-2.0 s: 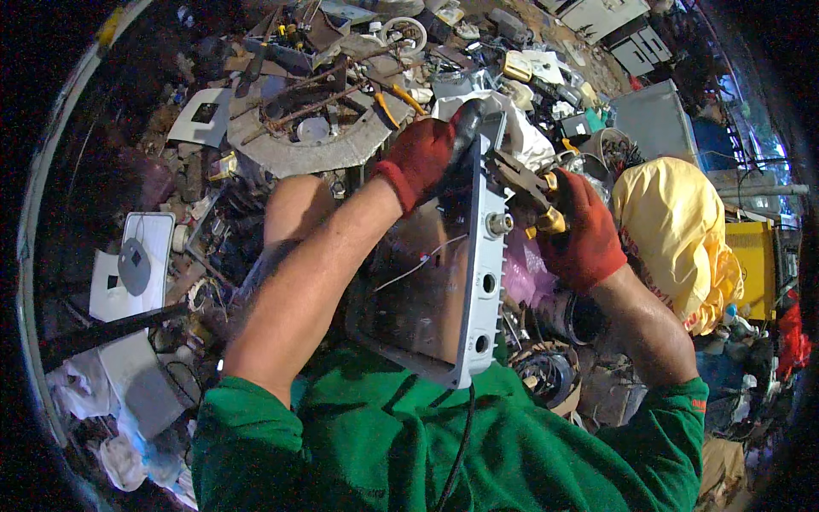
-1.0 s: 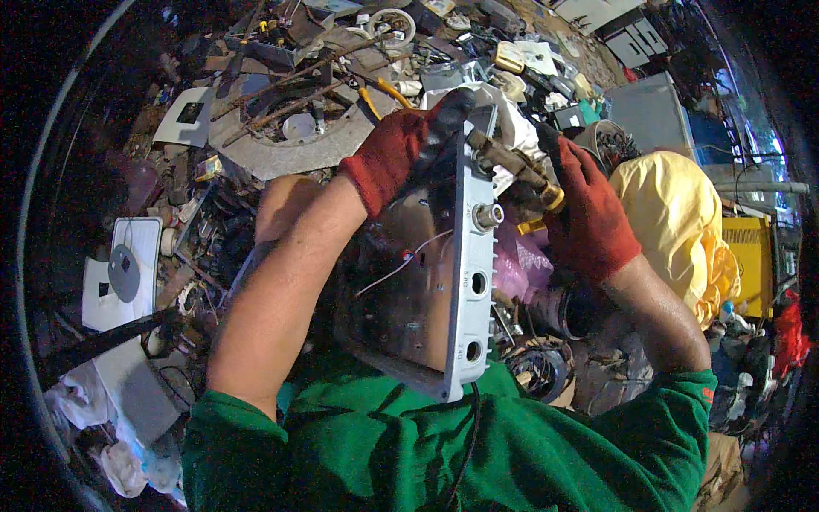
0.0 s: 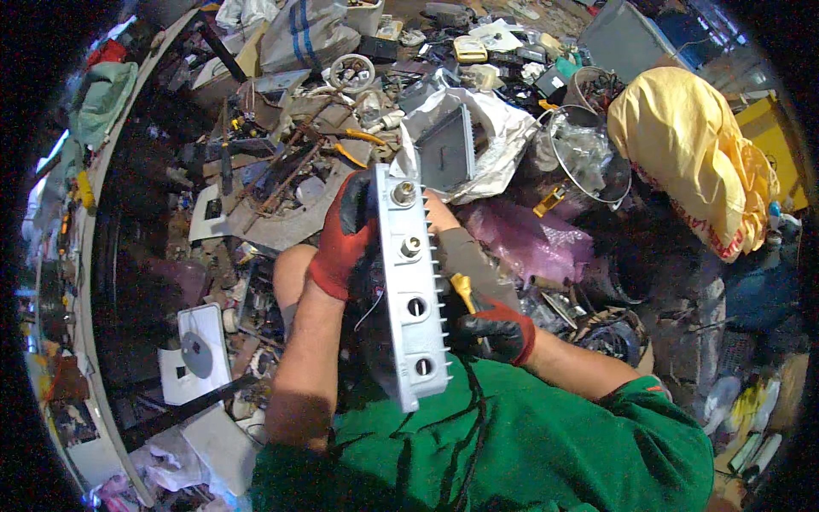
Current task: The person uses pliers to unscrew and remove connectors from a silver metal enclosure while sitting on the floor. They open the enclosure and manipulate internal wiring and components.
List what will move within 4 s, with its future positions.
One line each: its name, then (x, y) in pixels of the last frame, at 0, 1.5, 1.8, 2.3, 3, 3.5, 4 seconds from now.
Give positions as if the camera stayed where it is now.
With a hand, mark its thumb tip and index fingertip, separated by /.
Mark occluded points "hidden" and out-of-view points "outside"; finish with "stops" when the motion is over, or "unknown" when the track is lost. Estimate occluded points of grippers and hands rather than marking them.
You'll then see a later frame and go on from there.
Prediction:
silver finned metal enclosure: (404, 284) (326, 338) (324, 330) (322, 335) (324, 352) (325, 349) (313, 347)
large yellow-handled pliers: (463, 292) (356, 225) (362, 220) (427, 213) (398, 184) (395, 203) (395, 211)
silver threaded connector with wire: (404, 193) (279, 266) (285, 251) (307, 246) (321, 241) hidden hidden
left hand: (382, 212)/(378, 179) (265, 283)/(256, 252) (261, 290)/(254, 261) (314, 274)/(280, 165) (319, 275)/(318, 199) (316, 274)/(315, 203) (278, 255)/(281, 214)
right hand: (458, 322)/(434, 304) (360, 281)/(347, 211) (362, 275)/(355, 206) (456, 275)/(425, 202) (492, 221)/(431, 182) (466, 260)/(417, 220) (544, 264)/(572, 175)

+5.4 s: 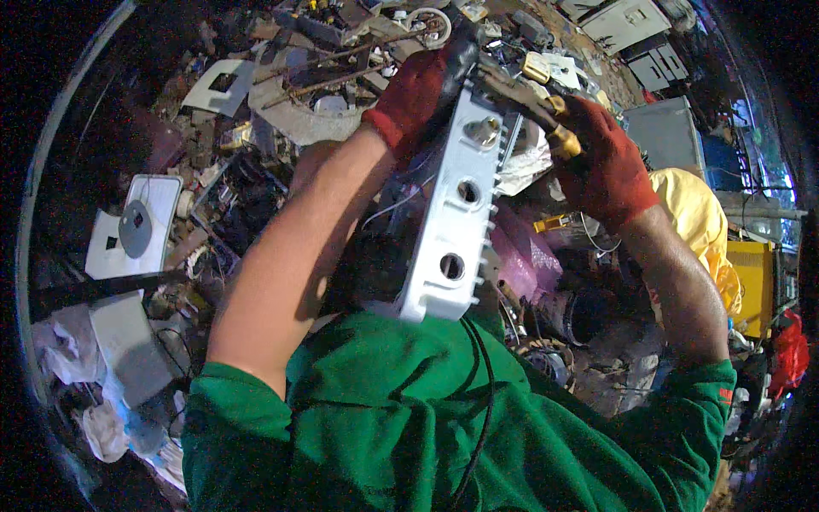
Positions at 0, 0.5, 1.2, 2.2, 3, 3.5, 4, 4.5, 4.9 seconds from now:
silver finned metal enclosure: (445, 205) (424, 194) (407, 183) (386, 187) (407, 168) (480, 197) (450, 218) (382, 225) (467, 268)
large yellow-handled pliers: (548, 118) (520, 102) (512, 94) (497, 88) (514, 85) (614, 133) (604, 136) (579, 202) (561, 209)
silver threaded connector with wire: hidden hidden hidden hidden hidden hidden (528, 122) (496, 237) (537, 280)
left hand: (461, 93)/(458, 49) (477, 108)/(468, 55) (478, 117)/(465, 52) (452, 118)/(420, 37) (421, 248)/(368, 162) (427, 275)/(378, 179) (413, 327)/(345, 222) (235, 215)/(266, 102) (367, 297)/(367, 163)
right hand: (563, 143)/(567, 100) (541, 128)/(533, 95) (529, 110)/(520, 80) (521, 107)/(506, 61) (536, 103)/(524, 66) (625, 171)/(632, 129) (624, 163)/(620, 106) (603, 229)/(593, 133) (583, 178)/(591, 128)

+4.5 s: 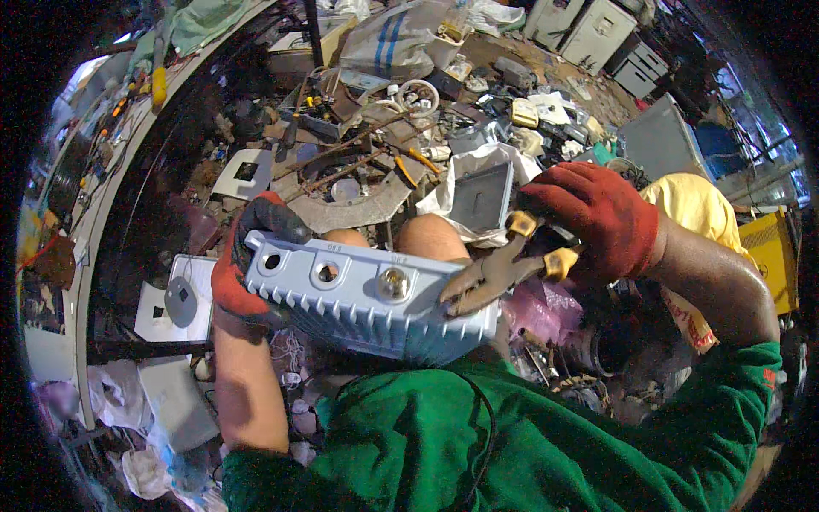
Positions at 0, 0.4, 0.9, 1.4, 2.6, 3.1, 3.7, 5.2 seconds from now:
silver finned metal enclosure: (371, 301) (433, 325) (396, 313) (387, 308) (382, 317) (410, 321) (408, 315) (437, 309)
large yellow-handled pliers: (527, 253) (527, 259) (514, 278) (484, 274) (481, 278) (472, 275) stops
silver threaded connector with wire: (461, 297) (515, 324) (476, 293) (439, 286) (435, 302) (450, 304) (482, 309) hidden
left hand: (270, 302)/(279, 221) (354, 350)/(348, 262) (331, 323)/(314, 252) (467, 282)/(510, 235) (491, 271)/(496, 243) (472, 307)/(493, 270) (463, 335)/(500, 275) (437, 324)/(475, 263)
right hand: (560, 269)/(524, 191) (547, 225)/(535, 181) (507, 305)/(497, 292) (478, 304)/(469, 278) (478, 301)/(471, 276) (471, 301)/(458, 278) (472, 305)/(461, 277) (470, 308)/(465, 272)

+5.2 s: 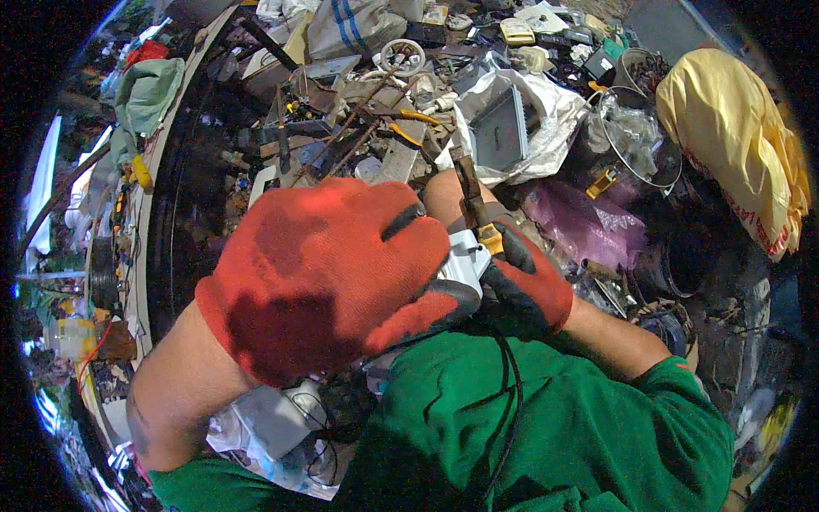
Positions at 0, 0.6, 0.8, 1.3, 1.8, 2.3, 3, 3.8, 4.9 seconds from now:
silver finned metal enclosure: (454, 275) (457, 268) (447, 306) (453, 263) (445, 287) (436, 319) (488, 263) (400, 324) (416, 293)
silver threaded connector with wire: hidden hidden hidden hidden hidden hidden hidden (388, 306) (387, 285)
left hand: (405, 311)/(428, 232) (401, 311)/(415, 237) (405, 324)/(445, 244) (414, 318)/(418, 235) (381, 321)/(398, 248) (425, 304)/(411, 253) (409, 312)/(423, 232) (355, 340)/(394, 274) (365, 318)/(388, 236)
right hand: (488, 266)/(478, 226) (487, 263)/(479, 226) (486, 260)/(477, 226) (483, 265)/(473, 224) (482, 265)/(477, 224) (491, 261)/(486, 225) (494, 268)/(485, 230) (470, 283)/(464, 234) (477, 266)/(469, 226)

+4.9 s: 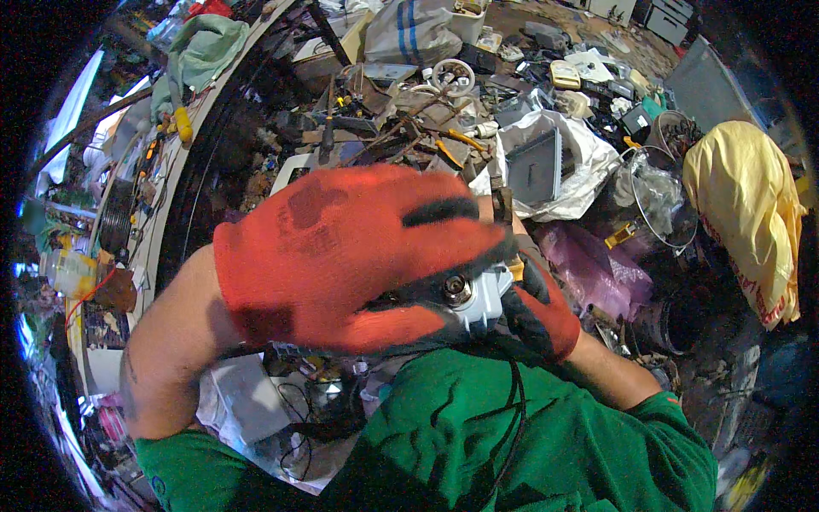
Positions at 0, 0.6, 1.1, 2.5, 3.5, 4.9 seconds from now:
silver finned metal enclosure: (442, 305) (458, 281) (436, 327) (436, 330) (430, 324) (410, 323)
left hand: (426, 315)/(466, 244) (434, 315)/(452, 235) (427, 303)/(458, 244) (425, 286)/(439, 233) (420, 304)/(471, 235) (401, 310)/(460, 247)

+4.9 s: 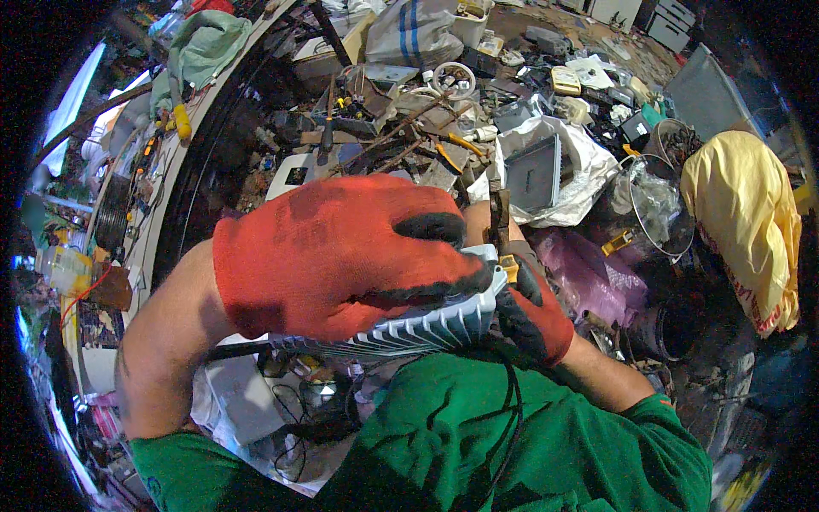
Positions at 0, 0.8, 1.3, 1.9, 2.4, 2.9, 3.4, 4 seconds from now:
silver finned metal enclosure: (409, 326) (428, 334) (395, 308) (437, 308) (452, 331) (434, 268) (447, 286) (422, 262)
large yellow-handled pliers: (505, 259) (505, 257) (516, 254) (525, 243) (531, 247) (534, 178) (584, 263) (546, 323)
silver threaded connector with wire: hidden hidden (397, 190) (256, 131) hidden hidden hidden hidden
left hand: (406, 317)/(467, 255) (429, 303)/(435, 248) (353, 181)/(356, 143) (293, 131)/(292, 124) (322, 107)/(299, 109) (350, 309)/(343, 240) (402, 350)/(346, 304) (400, 326)/(340, 291)
right hand: (497, 294)/(495, 259) (498, 302)/(496, 263) (508, 287)/(498, 263) (525, 299)/(521, 266) (540, 295)/(532, 274) (524, 286)/(514, 257) (570, 294)/(576, 260) (539, 366)/(549, 321)

